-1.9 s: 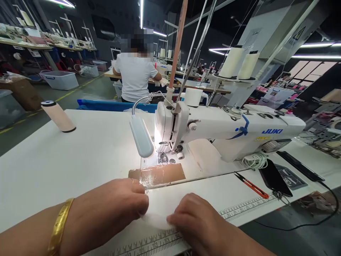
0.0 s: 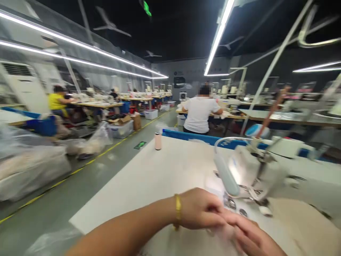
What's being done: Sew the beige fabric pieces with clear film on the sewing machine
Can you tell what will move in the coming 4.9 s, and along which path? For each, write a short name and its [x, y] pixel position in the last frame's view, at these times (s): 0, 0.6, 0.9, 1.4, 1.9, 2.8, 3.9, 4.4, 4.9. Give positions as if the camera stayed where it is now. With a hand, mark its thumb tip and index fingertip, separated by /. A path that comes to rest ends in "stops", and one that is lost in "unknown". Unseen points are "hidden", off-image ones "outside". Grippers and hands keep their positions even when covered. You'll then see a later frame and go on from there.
small sheer beige fabric piece: [226, 231] [227, 215] stops
clear film sheet: [205, 240] [220, 240] [221, 240] [222, 240] [219, 237] [219, 234] [216, 234] [216, 232] [215, 235]
left hand: [231, 232]/[219, 228] [235, 214]/[221, 215] [231, 209]/[221, 212] [231, 207]/[218, 210] [232, 205]/[218, 210] [230, 203]/[218, 210] [226, 207]/[215, 200] [227, 205]/[216, 199] [222, 211]/[219, 213]

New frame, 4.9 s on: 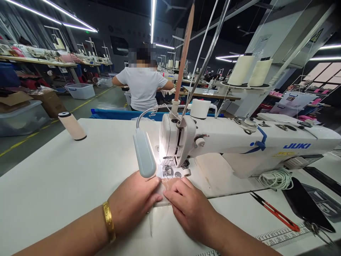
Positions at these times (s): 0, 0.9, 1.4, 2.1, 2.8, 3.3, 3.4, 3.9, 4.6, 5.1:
small sheer beige fabric piece: [161, 192] [162, 193] [160, 193] [156, 191] [161, 186] [162, 184] stops
clear film sheet: [149, 220] [147, 224] [146, 224] [141, 213] [148, 211] [149, 207] [149, 206] [147, 209] [148, 213] [148, 213]
left hand: [157, 192]/[156, 194] [154, 195]/[162, 188] [152, 196]/[162, 189] [148, 175]/[155, 176] [158, 186]/[157, 182] [159, 184]/[158, 178] [158, 184]/[158, 179] [157, 184]/[158, 182] [157, 187]/[160, 197] [154, 186]/[156, 198]
right hand: [178, 201]/[167, 204] [177, 195]/[164, 193] [179, 202]/[165, 207] [178, 200]/[163, 201] [179, 197]/[165, 196] [180, 198]/[164, 192] [180, 198]/[164, 191] [178, 195]/[163, 190] [177, 190]/[165, 190] [176, 195]/[163, 194]

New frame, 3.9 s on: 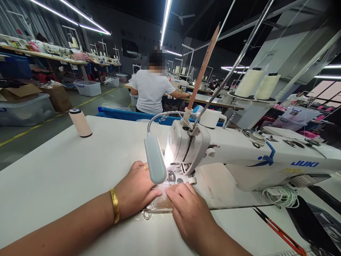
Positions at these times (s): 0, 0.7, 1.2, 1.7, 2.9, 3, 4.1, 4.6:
small sheer beige fabric piece: [163, 188] [166, 188] [165, 188] [166, 188] [166, 184] [166, 184] [158, 175] [156, 169]
clear film sheet: [148, 215] [149, 220] [149, 218] [150, 218] [148, 217] [147, 218] [141, 209] [146, 220]
left hand: [159, 189]/[160, 187] [160, 192]/[162, 203] [156, 191]/[158, 203] [159, 190]/[163, 204] [160, 190]/[163, 200] [161, 188]/[162, 197] [157, 181]/[155, 170] [150, 172]/[155, 162]
right hand: [180, 203]/[165, 196] [180, 198]/[167, 196] [178, 202]/[165, 200] [180, 202]/[166, 200] [178, 197]/[166, 193] [177, 196]/[166, 192] [180, 199]/[170, 196] [219, 184]/[217, 185]

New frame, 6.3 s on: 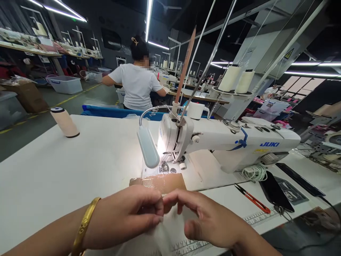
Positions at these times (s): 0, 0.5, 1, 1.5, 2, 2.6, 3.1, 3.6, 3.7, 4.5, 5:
small sheer beige fabric piece: [169, 217] [154, 195] [154, 196] [156, 191] [160, 189] [160, 187] [160, 186] [161, 185] [161, 185] [159, 185] [159, 182]
clear film sheet: [157, 235] [137, 217] [140, 216] [149, 214] [154, 211] [155, 209] [154, 208] [153, 208] [153, 209] [147, 207] [149, 203]
left hand: [162, 223]/[155, 228] [152, 194]/[147, 195] [155, 192]/[150, 194] [159, 187]/[150, 193] [160, 189]/[154, 190] [160, 181]/[154, 189] [158, 179]/[153, 190] [161, 178]/[149, 189] [161, 178]/[148, 190] [159, 178]/[150, 176] [154, 177]/[153, 180]
right hand: [181, 233]/[161, 209] [156, 192]/[163, 196] [156, 192]/[164, 195] [156, 190]/[162, 189] [158, 190]/[163, 184] [162, 181]/[166, 186] [161, 184]/[164, 181] [165, 176]/[168, 184] [166, 176]/[168, 185] [169, 191]/[165, 192] [170, 189]/[162, 194]

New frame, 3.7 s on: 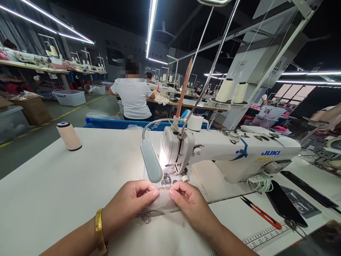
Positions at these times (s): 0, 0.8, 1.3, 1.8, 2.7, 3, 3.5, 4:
small sheer beige fabric piece: [164, 199] [162, 199] [162, 196] [162, 192] [161, 193] [162, 191] stops
clear film sheet: [157, 226] [149, 225] [152, 220] [150, 217] [150, 220] stops
left hand: [164, 191]/[151, 204] [161, 191]/[153, 189] [157, 190]/[155, 193] [161, 189]/[160, 186] unknown
right hand: [169, 189]/[172, 198] [172, 205]/[169, 206] [174, 203]/[165, 209] [171, 203]/[162, 201] [170, 201]/[163, 201] [171, 201]/[163, 199] [172, 198]/[163, 196] [173, 199]/[164, 201]

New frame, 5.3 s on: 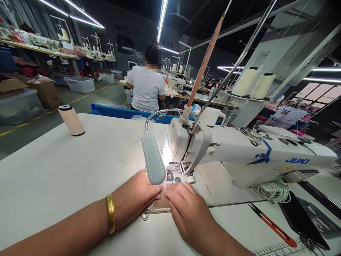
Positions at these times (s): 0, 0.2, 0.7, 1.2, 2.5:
small sheer beige fabric piece: [164, 186] [163, 186] [163, 185] [162, 184] [156, 174]
clear film sheet: [147, 215] [147, 216] [147, 215] [143, 215] [131, 202]
left hand: [160, 187]/[160, 198] [159, 189]/[162, 199] [161, 189]/[161, 194] [157, 182]/[160, 191] [156, 168]/[152, 167]
right hand: [176, 200]/[162, 197] [175, 198]/[163, 193] [175, 199]/[164, 197] [174, 195]/[164, 192] [178, 191]/[173, 184]

